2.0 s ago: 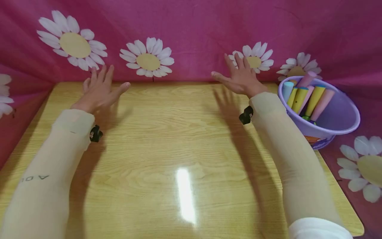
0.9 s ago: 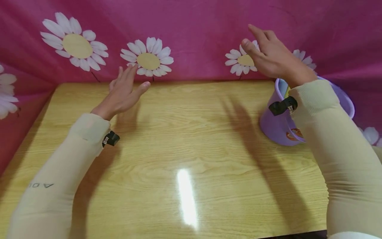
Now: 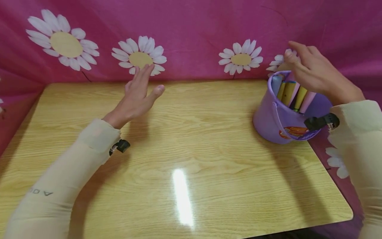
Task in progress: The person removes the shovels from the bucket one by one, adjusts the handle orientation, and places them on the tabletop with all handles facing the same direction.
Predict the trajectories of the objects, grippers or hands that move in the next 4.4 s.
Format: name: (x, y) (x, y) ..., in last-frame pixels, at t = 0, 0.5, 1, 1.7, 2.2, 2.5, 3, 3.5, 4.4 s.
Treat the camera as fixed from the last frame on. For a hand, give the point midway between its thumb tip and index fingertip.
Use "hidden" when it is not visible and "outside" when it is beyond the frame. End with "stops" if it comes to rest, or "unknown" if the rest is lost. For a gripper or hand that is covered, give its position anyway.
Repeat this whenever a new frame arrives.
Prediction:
purple plastic bucket: (290, 112) (290, 112) (290, 112) (290, 112) (302, 102) (298, 100) (283, 98) (274, 99) (234, 97)
light blue toy shovel: (276, 86) (276, 86) (276, 86) (276, 86) (274, 87) (264, 87) (254, 86) (247, 86) (214, 87)
light green shovel with wooden handle: hidden hidden hidden hidden (278, 78) (270, 77) (259, 77) (253, 76) (220, 81)
left hand: (163, 77) (179, 80) (198, 87) (229, 98) (250, 103) (253, 104) (252, 105) (244, 104) (212, 98)
right hand: (287, 51) (306, 61) (315, 73) (318, 81) (318, 80) (308, 79) (298, 77) (292, 78) (259, 78)

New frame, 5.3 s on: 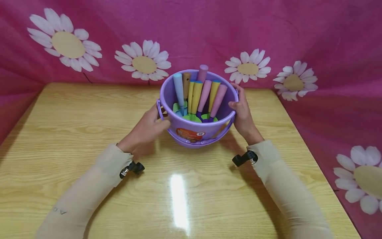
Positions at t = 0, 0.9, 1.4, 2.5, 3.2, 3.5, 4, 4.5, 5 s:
purple plastic bucket: (198, 108) (183, 109) stops
light blue toy shovel: (181, 100) (168, 100) stops
light green shovel with wooden handle: (186, 95) (174, 97) stops
left hand: (175, 110) (160, 111) (159, 110) (159, 108) (146, 104) (133, 94) (134, 87) (156, 88) (156, 86)
right hand: (231, 95) (217, 97) (217, 96) (216, 98) (215, 93) (218, 96) stops

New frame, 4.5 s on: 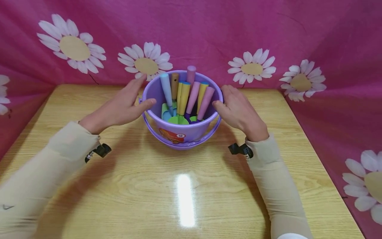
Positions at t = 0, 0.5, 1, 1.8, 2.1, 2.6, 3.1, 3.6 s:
purple plastic bucket: (183, 109) (182, 108) (181, 101) (181, 93) stops
light blue toy shovel: (168, 101) (168, 99) (167, 91) (168, 84) (168, 84) (168, 84) (167, 92) (168, 94)
light green shovel with wooden handle: (174, 98) (174, 97) (172, 90) (173, 82) (173, 82) (173, 82) hidden hidden
left hand: (156, 89) (156, 87) (154, 80) (157, 73) (158, 72) (162, 72) (176, 82) (174, 81)
right hand: (218, 100) (217, 99) (214, 91) (213, 83) (213, 82) (213, 83) stops

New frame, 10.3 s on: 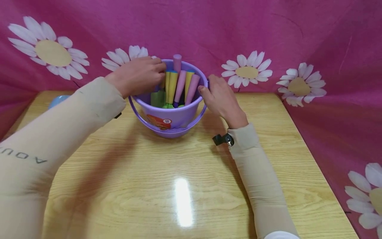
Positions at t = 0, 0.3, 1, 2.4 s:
light green shovel with wooden handle: (159, 94) (160, 92) (155, 98) (150, 87)
left hand: (164, 80) (166, 82) (159, 90) (147, 86)

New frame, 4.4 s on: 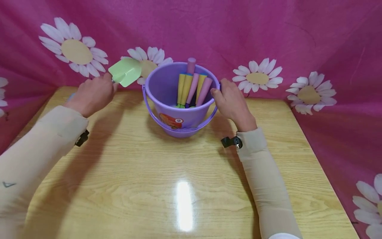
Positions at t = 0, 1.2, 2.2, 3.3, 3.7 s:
light green shovel with wooden handle: (114, 81) (92, 111) stops
left hand: (118, 87) (101, 106) (97, 113) (84, 86) unknown

